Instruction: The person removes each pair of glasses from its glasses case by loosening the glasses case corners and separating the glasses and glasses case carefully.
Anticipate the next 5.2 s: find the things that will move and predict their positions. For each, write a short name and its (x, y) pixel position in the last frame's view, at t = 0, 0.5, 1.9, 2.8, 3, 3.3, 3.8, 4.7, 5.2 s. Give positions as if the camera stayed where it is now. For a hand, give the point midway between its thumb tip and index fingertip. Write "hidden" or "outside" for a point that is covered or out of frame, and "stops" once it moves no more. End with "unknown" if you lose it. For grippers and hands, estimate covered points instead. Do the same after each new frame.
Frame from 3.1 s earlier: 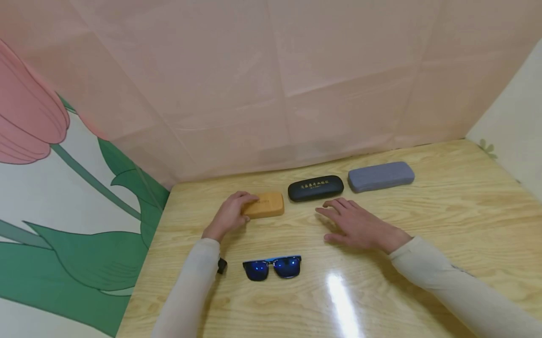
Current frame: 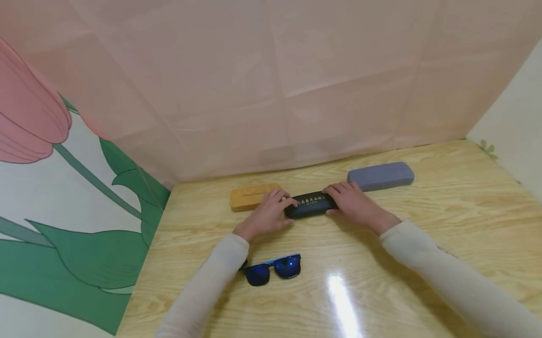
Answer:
black glasses case with gold lettering: (311, 205) (308, 215) (306, 221) (306, 220) (306, 220) (307, 219) (307, 217) stops
right hand: (334, 201) (332, 212) (324, 218) (324, 212) (322, 210) (323, 204) (324, 200) (320, 218) (318, 219)

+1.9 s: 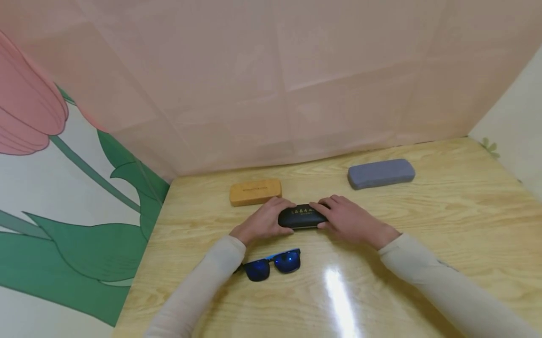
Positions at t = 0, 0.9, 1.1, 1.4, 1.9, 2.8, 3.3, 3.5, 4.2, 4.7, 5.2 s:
right hand: (324, 215) (323, 209) (322, 206) (323, 200) (324, 196) (320, 215) (318, 215) (318, 215) (318, 214) (319, 215) (324, 213)

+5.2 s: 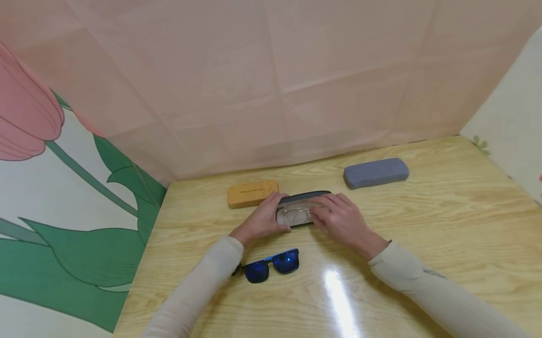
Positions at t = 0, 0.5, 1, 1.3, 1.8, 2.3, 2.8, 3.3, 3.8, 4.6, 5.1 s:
wire-frame clear glasses: (307, 215) (310, 219) (308, 231) (307, 240) stops
right hand: (321, 212) (325, 218) (320, 227) (319, 234) (320, 234) (317, 235) (318, 234) (318, 232) (317, 231) (318, 231) (323, 216)

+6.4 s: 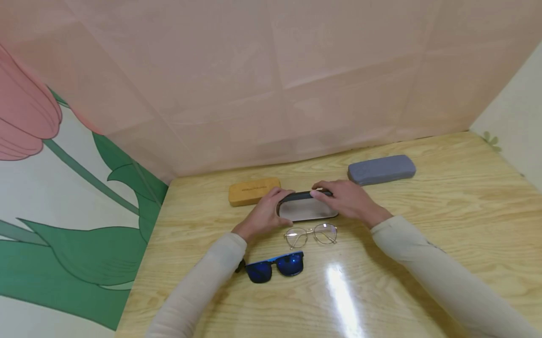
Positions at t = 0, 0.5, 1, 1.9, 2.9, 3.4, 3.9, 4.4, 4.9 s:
black glasses case with gold lettering: (307, 206) (307, 206) (305, 207) (306, 206) (308, 200) (309, 193) (308, 186) stops
left hand: (305, 208) (305, 209) (305, 211) (306, 213) (296, 211) (289, 224) stops
right hand: (322, 190) (318, 192) (317, 198) (318, 208) (320, 203) (320, 194) (318, 187) (317, 184) (326, 181)

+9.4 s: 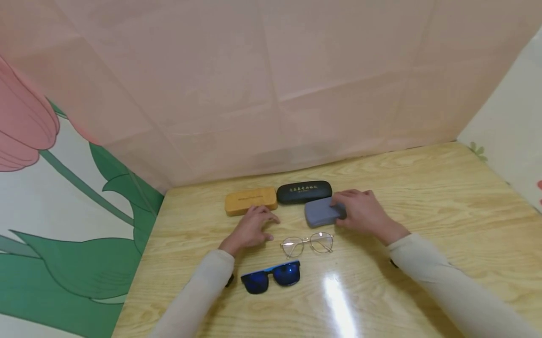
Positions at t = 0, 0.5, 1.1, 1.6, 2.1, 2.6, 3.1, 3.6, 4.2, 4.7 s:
blue-gray glasses case: (335, 210) (329, 212) (322, 217) (309, 219) stops
left hand: (287, 230) (287, 228) (298, 224) (302, 221) (301, 221) (301, 221) (301, 221) (301, 220) (301, 221) (296, 217)
right hand: (344, 214) (342, 216) (335, 222) (320, 223) (328, 220) (327, 219) (329, 216) (327, 212) (326, 207) (328, 196)

